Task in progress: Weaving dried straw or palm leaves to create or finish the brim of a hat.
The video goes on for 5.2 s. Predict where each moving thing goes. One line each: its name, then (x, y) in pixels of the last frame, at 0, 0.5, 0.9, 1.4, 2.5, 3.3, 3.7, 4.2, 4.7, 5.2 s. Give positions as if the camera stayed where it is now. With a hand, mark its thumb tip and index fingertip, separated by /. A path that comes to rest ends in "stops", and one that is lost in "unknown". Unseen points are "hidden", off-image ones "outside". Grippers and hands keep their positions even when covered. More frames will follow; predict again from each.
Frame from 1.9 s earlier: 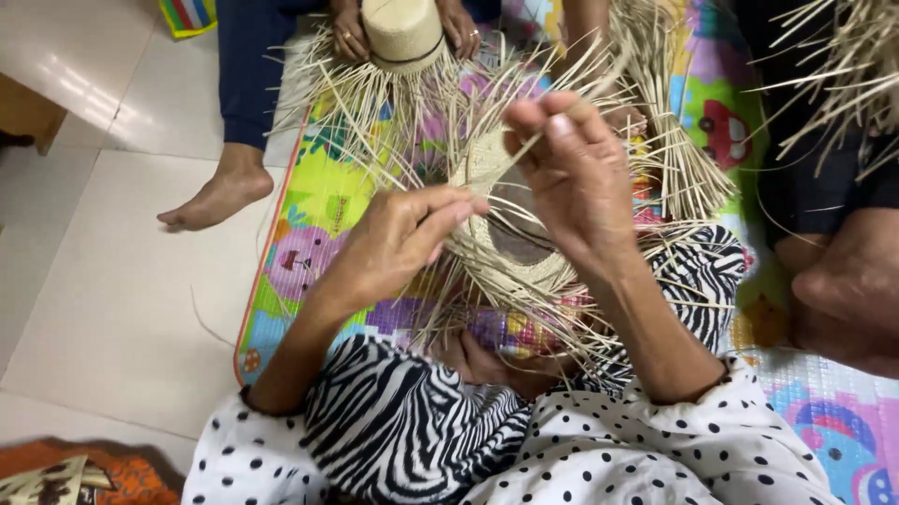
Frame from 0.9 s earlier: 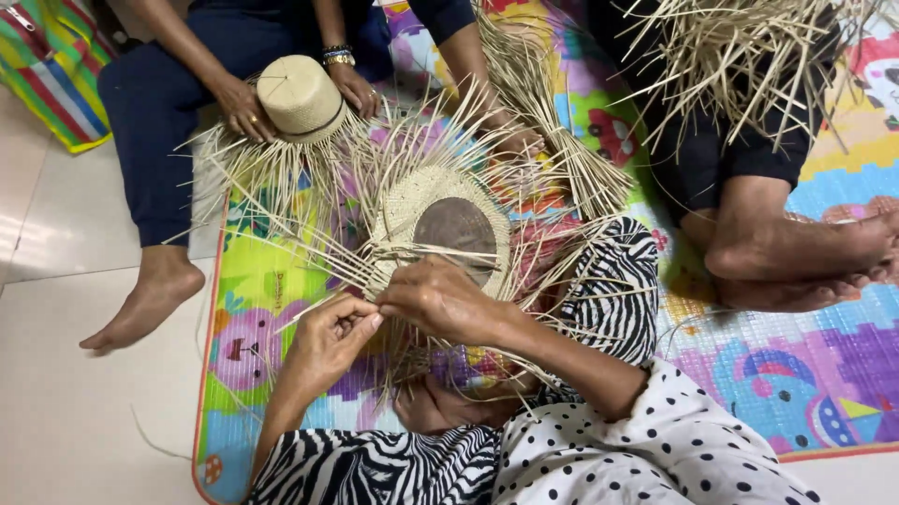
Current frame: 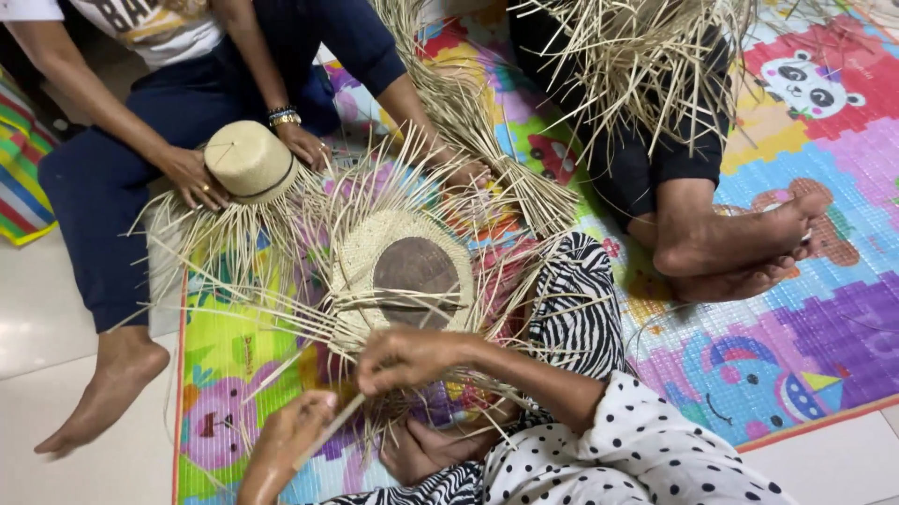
partly woven straw hat on a brown mold: (405, 281) (386, 303) (396, 303) (399, 300) (412, 294) (409, 297) stops
single long straw strip: (351, 407) (335, 360) hidden hidden hidden hidden hidden hidden hidden hidden
left hand: (323, 410)/(332, 405) (308, 425)/(311, 415) (315, 416)/(300, 378) (293, 396)/(308, 373) (284, 456)/(276, 436) (324, 378)/(325, 379) stops
right hand: (370, 384)/(373, 387) (384, 313)/(372, 311) (360, 346)/(348, 343) (346, 340)/(341, 339) (345, 348)/(340, 346) (345, 343)/(340, 338) (384, 364)/(377, 358) (377, 366)/(359, 358) (367, 371)/(353, 364) (362, 378)/(343, 370)

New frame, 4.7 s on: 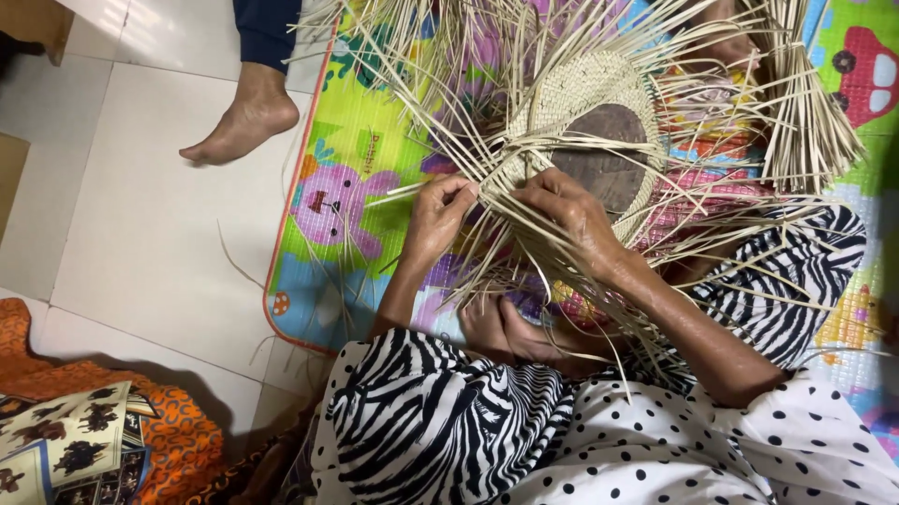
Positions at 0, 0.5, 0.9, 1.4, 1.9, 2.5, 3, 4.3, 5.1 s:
left hand: (475, 191)/(479, 196) (475, 192)/(478, 199) (476, 191)/(479, 201) (470, 194)/(472, 200) (472, 198)/(469, 203) (470, 197)/(475, 197) (478, 198)/(478, 197) (473, 179)/(465, 194) (478, 180)/(460, 201)
right hand: (522, 213)/(510, 197) (518, 219)/(503, 200) (526, 213)/(507, 202) (489, 205)/(479, 191) (478, 185)/(476, 172) (489, 198)/(478, 199) (480, 168)/(481, 157) (619, 309)/(633, 327) (686, 313)/(678, 309)

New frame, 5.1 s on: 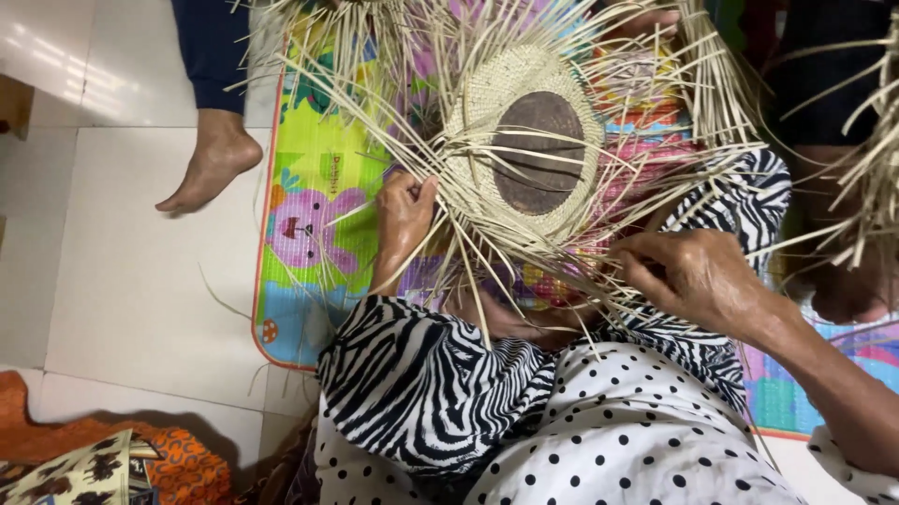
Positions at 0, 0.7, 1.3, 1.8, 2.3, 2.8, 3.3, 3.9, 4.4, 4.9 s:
right hand: (631, 261)/(627, 260) (656, 204)/(669, 240) (615, 219)/(609, 221) (693, 233)/(640, 247) (578, 268)/(548, 270) (628, 261)/(637, 266) (681, 175)/(692, 183) (602, 211)/(613, 222) (571, 221)/(575, 226) (729, 217)/(739, 230)

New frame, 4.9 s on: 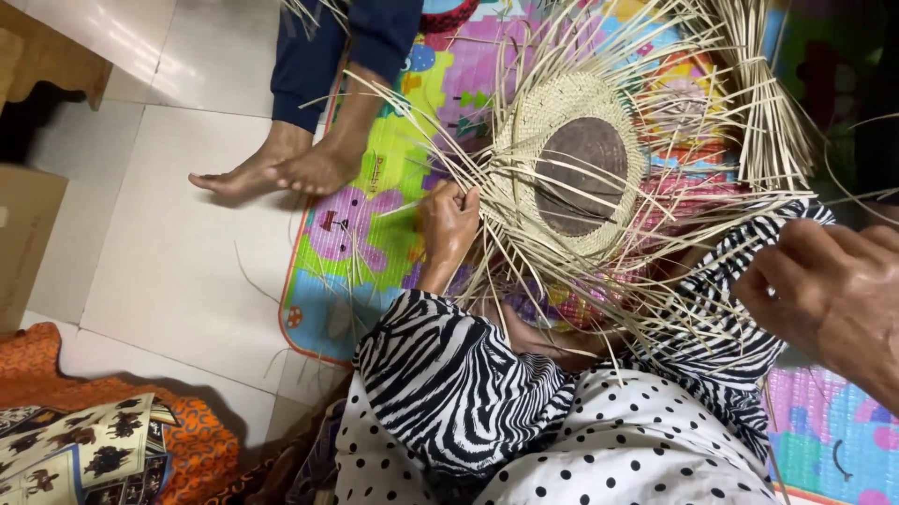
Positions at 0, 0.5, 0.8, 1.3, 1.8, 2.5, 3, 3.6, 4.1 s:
partly woven straw hat on a brown mold: (569, 168) (561, 168) (559, 170) (559, 149) (559, 154) (563, 157) stops
left hand: (472, 191)/(462, 212) (469, 192)/(463, 208) (464, 190)/(459, 211) (459, 206)/(463, 202) (455, 203)/(453, 201) (459, 199)/(462, 195) (465, 199)/(457, 196) (470, 193)/(469, 198) (472, 191)/(473, 211)
right hand: (774, 262)/(783, 277) (739, 250)/(730, 242) (560, 165)/(552, 166) (477, 191)/(472, 174) (468, 190)/(467, 187) (462, 190)/(472, 194) (455, 186)/(466, 177) (490, 238)/(488, 221) (498, 225)/(510, 202)

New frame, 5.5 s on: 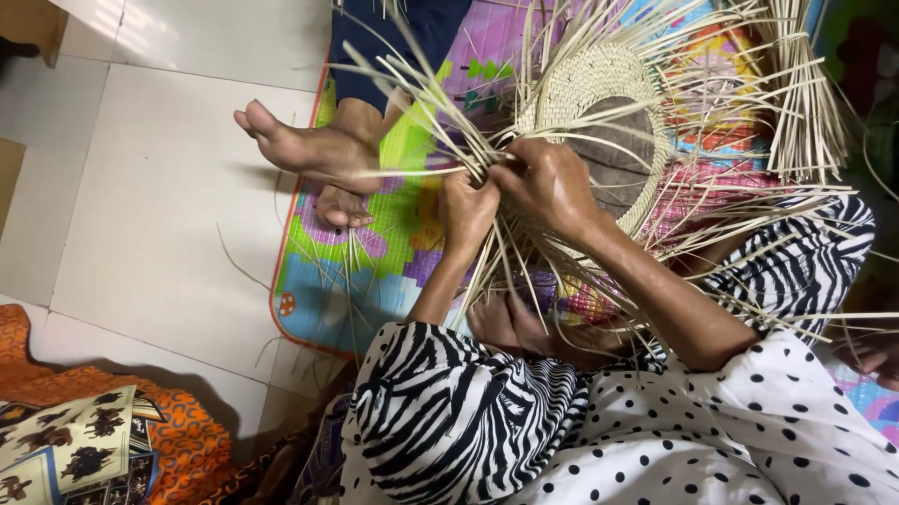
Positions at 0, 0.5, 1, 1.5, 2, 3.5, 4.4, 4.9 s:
left hand: (494, 175)/(497, 186) (471, 165)/(485, 170) (488, 172)/(480, 180) (475, 183)/(479, 177) (478, 189)/(486, 178) (486, 182)/(480, 169) (487, 186)/(482, 170) (485, 181)/(476, 163)
right hand: (494, 173)/(502, 166) (438, 231)/(430, 225) (431, 248)/(428, 235) (502, 167)/(496, 157) (495, 167)/(496, 160) (520, 219)/(507, 228) (494, 173)/(493, 165) (504, 201)/(500, 192)

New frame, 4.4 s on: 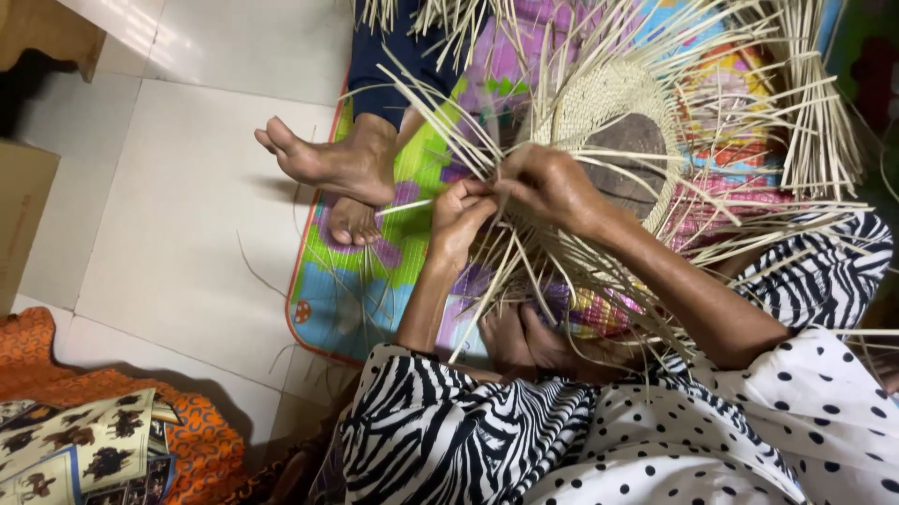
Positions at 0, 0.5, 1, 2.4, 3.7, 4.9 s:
right hand: (500, 190)/(500, 183) (509, 217)/(506, 209) (467, 177)/(469, 164) (526, 196)/(535, 193) (504, 179)/(505, 169) (502, 176)/(505, 163)

